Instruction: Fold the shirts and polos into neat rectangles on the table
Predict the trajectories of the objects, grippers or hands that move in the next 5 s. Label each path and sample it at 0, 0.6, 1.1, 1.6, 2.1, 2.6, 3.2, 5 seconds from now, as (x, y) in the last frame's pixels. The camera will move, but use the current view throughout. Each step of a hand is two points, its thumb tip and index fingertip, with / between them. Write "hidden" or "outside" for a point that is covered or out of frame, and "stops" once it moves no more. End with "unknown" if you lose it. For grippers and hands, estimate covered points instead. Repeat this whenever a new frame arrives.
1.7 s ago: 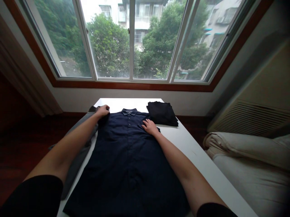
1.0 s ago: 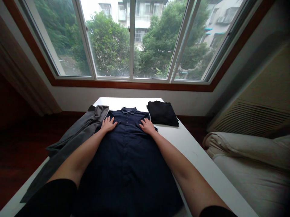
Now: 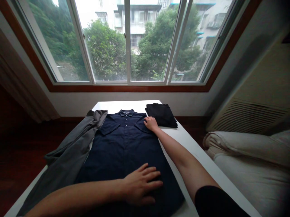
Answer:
navy button-up shirt: (125, 151) (127, 147) (127, 147) (117, 149) (116, 150) (120, 150) (122, 149) (130, 148)
left hand: (155, 205)/(163, 185) (181, 208)/(185, 204) (175, 190)/(177, 187) (132, 206)/(137, 200) (135, 208)/(143, 191) (145, 215)/(159, 195) (154, 215)/(166, 193) (116, 119)/(115, 120)
right hand: (144, 121)/(145, 120) (144, 118)/(145, 113) (141, 114)/(141, 111) (129, 110)/(130, 109) (124, 117)/(125, 115) (130, 118)/(132, 116) (129, 122)/(132, 118) (111, 201)/(115, 199)

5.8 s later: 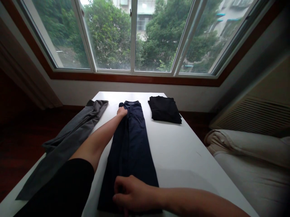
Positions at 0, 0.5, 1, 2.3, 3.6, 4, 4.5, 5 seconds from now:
left hand: (128, 110)/(126, 110) (125, 115)/(129, 110) (127, 119)/(128, 119) (128, 121)/(129, 121) (127, 120)/(126, 116) (127, 120)/(127, 116) (133, 134)/(131, 125) (132, 167)/(135, 151)
right hand: (114, 205)/(114, 200) (124, 214)/(123, 210) (126, 182)/(123, 179) (117, 198)/(122, 196) (113, 213)/(114, 207) outside/(101, 198) outside/(104, 211) (125, 191)/(122, 189)

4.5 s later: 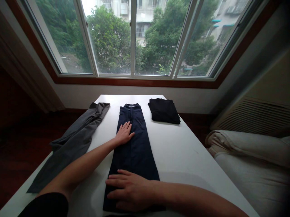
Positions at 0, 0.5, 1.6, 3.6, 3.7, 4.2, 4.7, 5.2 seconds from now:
navy button-up shirt: (133, 143) (133, 143) (133, 143) (131, 146) (131, 150) stops
left hand: (134, 133)/(132, 125) (133, 163)/(135, 148) (99, 201)/(118, 188) unknown
right hand: (117, 211)/(108, 197) (127, 179)/(124, 177) (164, 199)/(152, 190) (145, 123)/(145, 124) (145, 125)/(145, 124) (144, 126)/(142, 123) (145, 137)/(145, 134) (144, 179)/(139, 176)

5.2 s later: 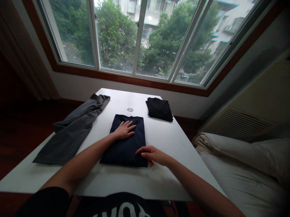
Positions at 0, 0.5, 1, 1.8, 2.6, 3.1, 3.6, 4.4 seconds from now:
navy button-up shirt: (126, 142) (127, 141) (129, 134) (130, 128) (133, 118) stops
left hand: (134, 133)/(136, 126) (134, 133)/(136, 126) (133, 123)/(135, 118) (130, 117)/(134, 118) (123, 122)/(121, 118) (126, 125)/(128, 125) (122, 122)/(118, 127) (129, 126)/(128, 119)
right hand: (141, 155)/(137, 154) (156, 164)/(152, 165) (133, 149)/(130, 144) (128, 137)/(125, 131) (132, 125)/(131, 120) (130, 126)/(128, 121) (130, 125)/(129, 120) (133, 122)/(134, 116)

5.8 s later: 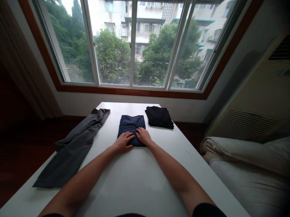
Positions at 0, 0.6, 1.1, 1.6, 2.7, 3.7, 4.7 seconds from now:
navy button-up shirt: (132, 129) (132, 126) (132, 123) (133, 123) (157, 95) (158, 115) (158, 115)
left hand: (132, 146)/(135, 136) (124, 134)/(127, 130) (121, 124)/(122, 123) (118, 115)/(118, 115) (144, 87)/(144, 88) (131, 137)/(132, 133) (105, 128)/(105, 126)
right hand: (136, 133)/(136, 130) (131, 133)/(131, 126) (142, 132)/(140, 130) (148, 116)/(148, 118) unknown

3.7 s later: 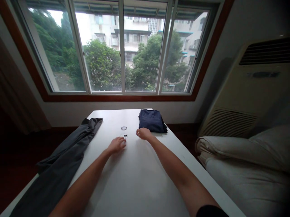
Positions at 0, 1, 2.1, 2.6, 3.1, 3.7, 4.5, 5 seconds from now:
gray printed T-shirt: (63, 158) (62, 158) (94, 147) (91, 146) (82, 149) (97, 146) (95, 145) (91, 156)
left hand: (124, 146)/(126, 141) (96, 139)/(96, 137) (112, 137)/(109, 131) (105, 128)/(104, 131) (101, 119)/(102, 121) (73, 136)/(71, 134) (107, 137)/(108, 137) (107, 139)/(108, 138)
right hand: (137, 134)/(137, 134) (124, 144)/(123, 141) (126, 138)/(125, 140) (122, 141)/(120, 137) (118, 144)/(119, 140) (143, 129)/(142, 130) (109, 159)/(108, 153) (122, 185)/(124, 181)

